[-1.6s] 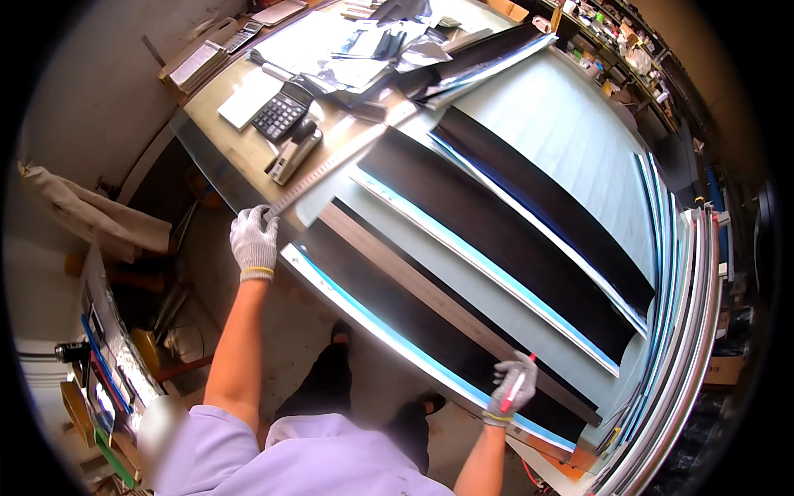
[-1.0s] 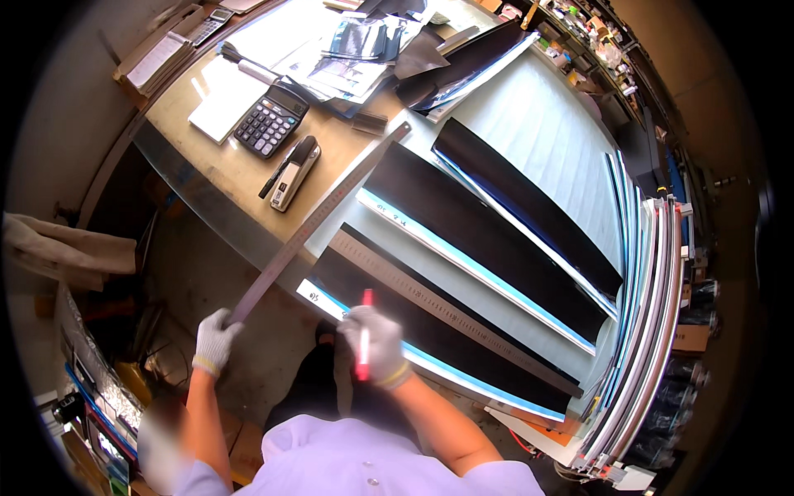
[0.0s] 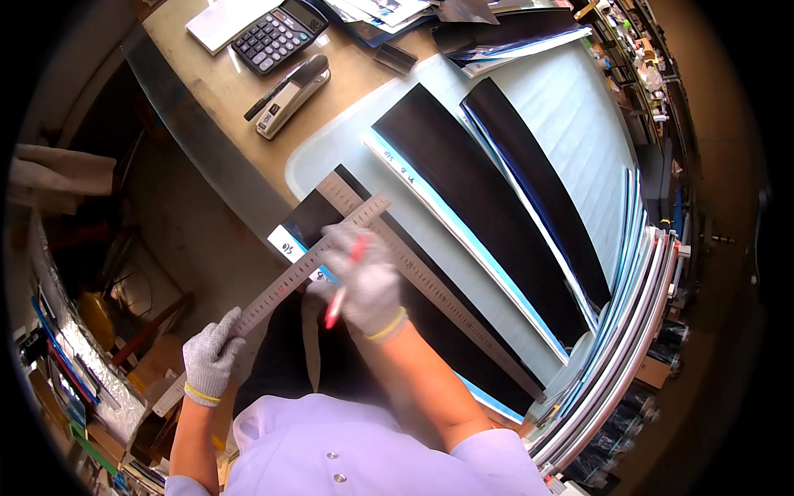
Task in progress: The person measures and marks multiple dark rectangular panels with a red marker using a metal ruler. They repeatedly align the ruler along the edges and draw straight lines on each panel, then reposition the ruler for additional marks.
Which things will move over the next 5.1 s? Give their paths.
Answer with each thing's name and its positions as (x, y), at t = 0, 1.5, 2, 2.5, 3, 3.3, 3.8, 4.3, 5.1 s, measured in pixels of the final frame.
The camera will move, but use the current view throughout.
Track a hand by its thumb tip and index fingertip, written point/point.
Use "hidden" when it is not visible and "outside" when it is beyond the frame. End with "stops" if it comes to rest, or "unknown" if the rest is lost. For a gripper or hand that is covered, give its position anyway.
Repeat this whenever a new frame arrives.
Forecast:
red and white marker pen: (345, 283) (379, 255) (379, 254) (377, 253) (372, 253) (380, 260) (379, 268) (377, 266) (370, 264)
short steel ruler: (270, 299) (275, 296) (276, 295) (268, 298) (276, 172) (311, 138) (301, 150) (342, 116) (354, 107)
left hand: (240, 342)/(237, 311) (257, 336)/(253, 309) (256, 335)/(253, 309) (228, 355)/(218, 328) (252, 213)/(247, 180) (285, 182)/(288, 151) (210, 263)/(198, 222) (258, 205)/(249, 163) (328, 256)/(330, 210)
right hand: (317, 278)/(326, 255) (367, 246)/(372, 231) (367, 247)/(371, 231) (364, 247)/(369, 228) (358, 251)/(369, 228) (364, 257)/(373, 233) (364, 262)/(373, 241) (363, 259)/(372, 238) (359, 257)/(369, 237)

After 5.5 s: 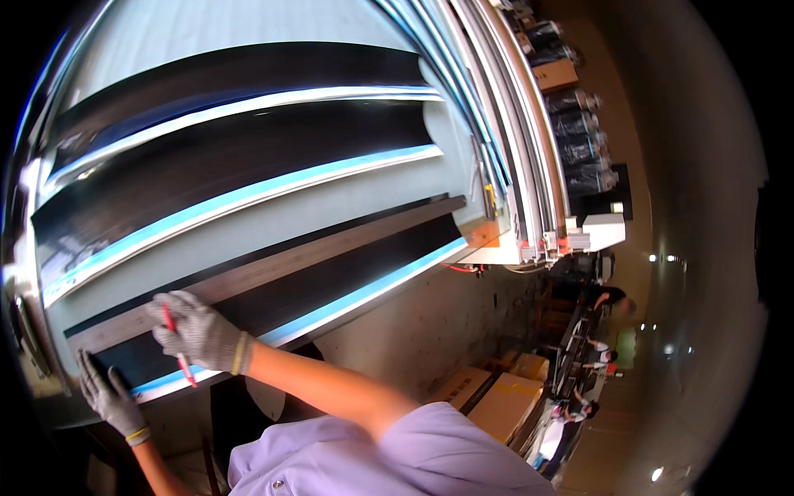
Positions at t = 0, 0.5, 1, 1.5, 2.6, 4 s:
red and white marker pen: (177, 345) (340, 273) (346, 267) (357, 260) (167, 348) (180, 346)
long steel ruler: (258, 273) (331, 245) (327, 258) (227, 325) (185, 349) (185, 349)
left hand: (103, 370)/(80, 352) (179, 322)/(161, 296) (181, 319)/(162, 303) (207, 300)/(186, 301) unknown
right hand: (168, 343)/(161, 328) (323, 282)/(334, 247) (324, 282)/(344, 244) (331, 274)/(349, 246) (162, 338)/(155, 327) (181, 340)/(169, 328)

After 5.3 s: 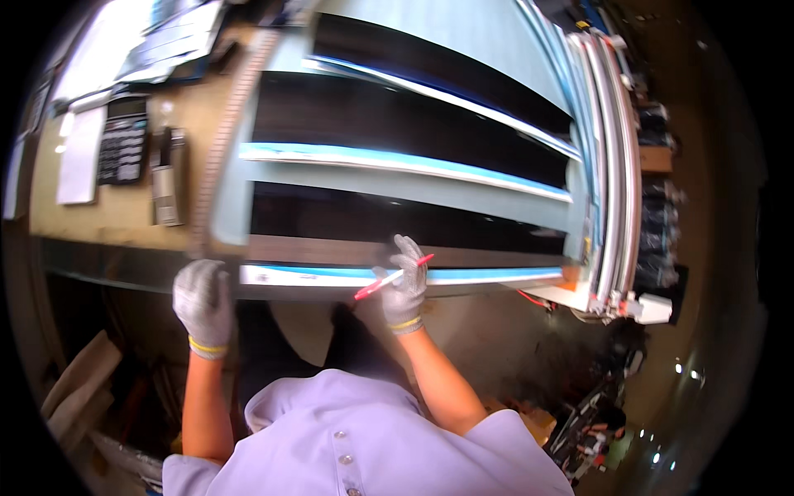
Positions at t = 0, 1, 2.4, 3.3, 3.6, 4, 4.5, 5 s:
red and white marker pen: (393, 277) (465, 260) (356, 262) stops
long steel ruler: (403, 254) (457, 252) (318, 248) (323, 253) (320, 253) (324, 252) (328, 251) (331, 254)
left hand: (211, 273)/(210, 261) (280, 254)/(279, 227) (312, 285)/(300, 269) (313, 289)/(307, 276) (310, 289)/(305, 277) (311, 288)/(305, 276) (315, 286)/(306, 276) (312, 282)/(301, 272)
right hand: (373, 267)/(392, 258) (445, 261)/(464, 249) (341, 262)/(337, 252) (343, 267)/(341, 257) (339, 266)/(337, 255) stops

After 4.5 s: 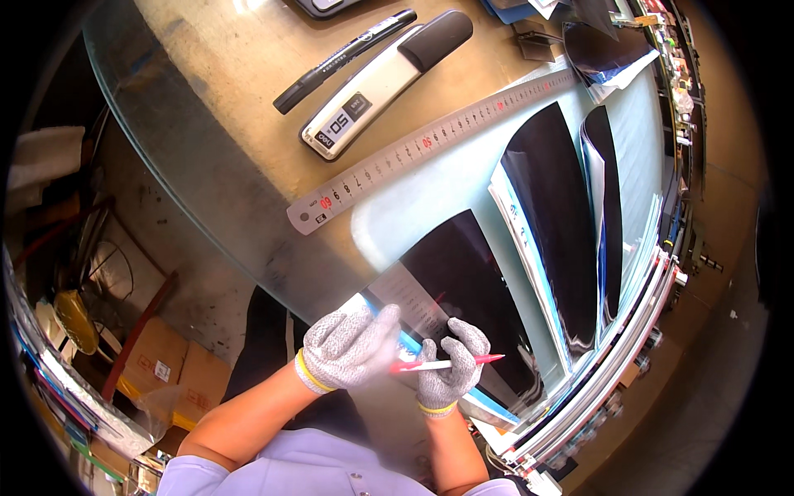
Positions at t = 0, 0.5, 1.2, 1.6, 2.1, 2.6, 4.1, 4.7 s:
red and white marker pen: (447, 363) (443, 358) (469, 423) (496, 449) (516, 423) (513, 426) (519, 414) (515, 398)
long steel ruler: (435, 327) (433, 330) (454, 342) (504, 389) (505, 394) (496, 390) (506, 394) (483, 371)
left hand: (385, 343)/(391, 331) (383, 335)/(388, 322) (347, 272)/(356, 243) (475, 405)/(504, 400) (493, 407)/(509, 400) (492, 408)/(506, 400) (492, 404)/(508, 398) (438, 352)/(472, 336)
right hand: (422, 340)/(442, 340) (419, 335)/(441, 335) (464, 414)/(491, 400) (499, 437)/(502, 432) (516, 413)/(519, 413) (511, 414)/(516, 415) (516, 408)/(526, 404) (506, 401)/(518, 392)

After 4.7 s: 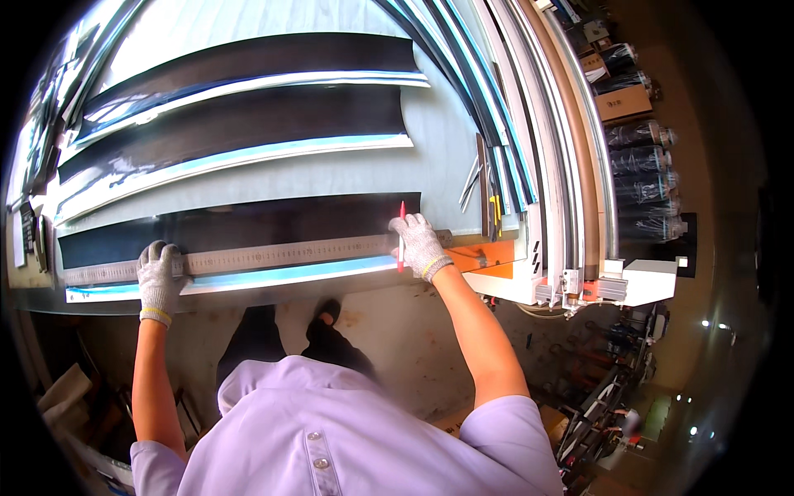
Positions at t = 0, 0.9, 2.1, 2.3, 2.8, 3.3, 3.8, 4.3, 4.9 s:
red and white marker pen: (402, 236) (248, 217) (260, 83) (264, 76) (262, 41) (260, 230) (260, 258) (288, 205) (263, 222)
long steel ruler: (248, 258) (224, 263) (185, 255) (185, 255) (185, 255) (190, 267) (159, 281) (182, 206) (182, 229)
dark film panel with blue and white edge: (246, 238) (233, 242) (244, 89) (246, 79) (244, 45) (251, 54) stops
dark film panel with blue and white edge: (233, 130) (233, 130) (197, 152) (194, 134) (178, 122) (162, 201) (162, 201) (210, 220) (208, 256)
left hand: (182, 282)/(173, 251) (195, 293)/(178, 257) (150, 192)/(152, 160) (146, 172)/(151, 141) (157, 164)/(155, 136) (192, 293)/(169, 254) (114, 291)/(102, 268) (123, 256)/(127, 257) (113, 286)/(119, 292)
right hand: (396, 249)/(393, 227) (235, 216)/(239, 204) (247, 102)/(252, 68) (249, 99)/(253, 64) (253, 36)/(250, 33) (255, 226)/(245, 213) (256, 262)/(233, 245) (278, 226)/(263, 191) (258, 237)/(243, 207)

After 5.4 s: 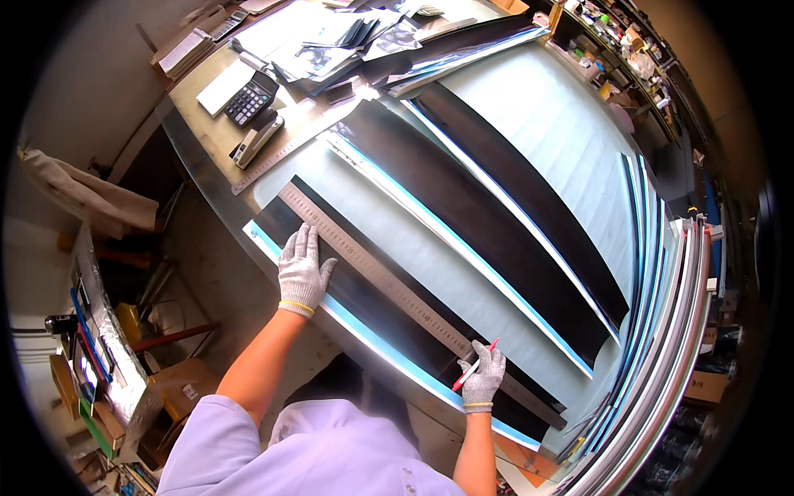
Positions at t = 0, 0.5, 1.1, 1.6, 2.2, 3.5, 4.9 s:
red and white marker pen: (475, 366) (473, 364) (474, 371) (473, 370) (454, 356) (349, 264) (447, 356)
long steel ruler: (409, 301) (412, 304) (437, 330) (441, 331) (400, 288) (365, 254) (368, 266)
dark film panel with blue and white edge: (391, 317) (389, 320) (404, 338) stops
left hand: (333, 259)/(311, 227) (328, 258)/(316, 225) (301, 238)/(299, 211) (299, 233)/(299, 207) (312, 262)/(306, 222) (297, 258)/(297, 214) (304, 264)/(306, 227)
right hand: (458, 366)/(475, 344) (459, 364)/(475, 343) (467, 360)/(487, 352) (467, 358)/(487, 352) (445, 338)/(459, 329) (341, 254)/(351, 241) (443, 345)/(465, 329)

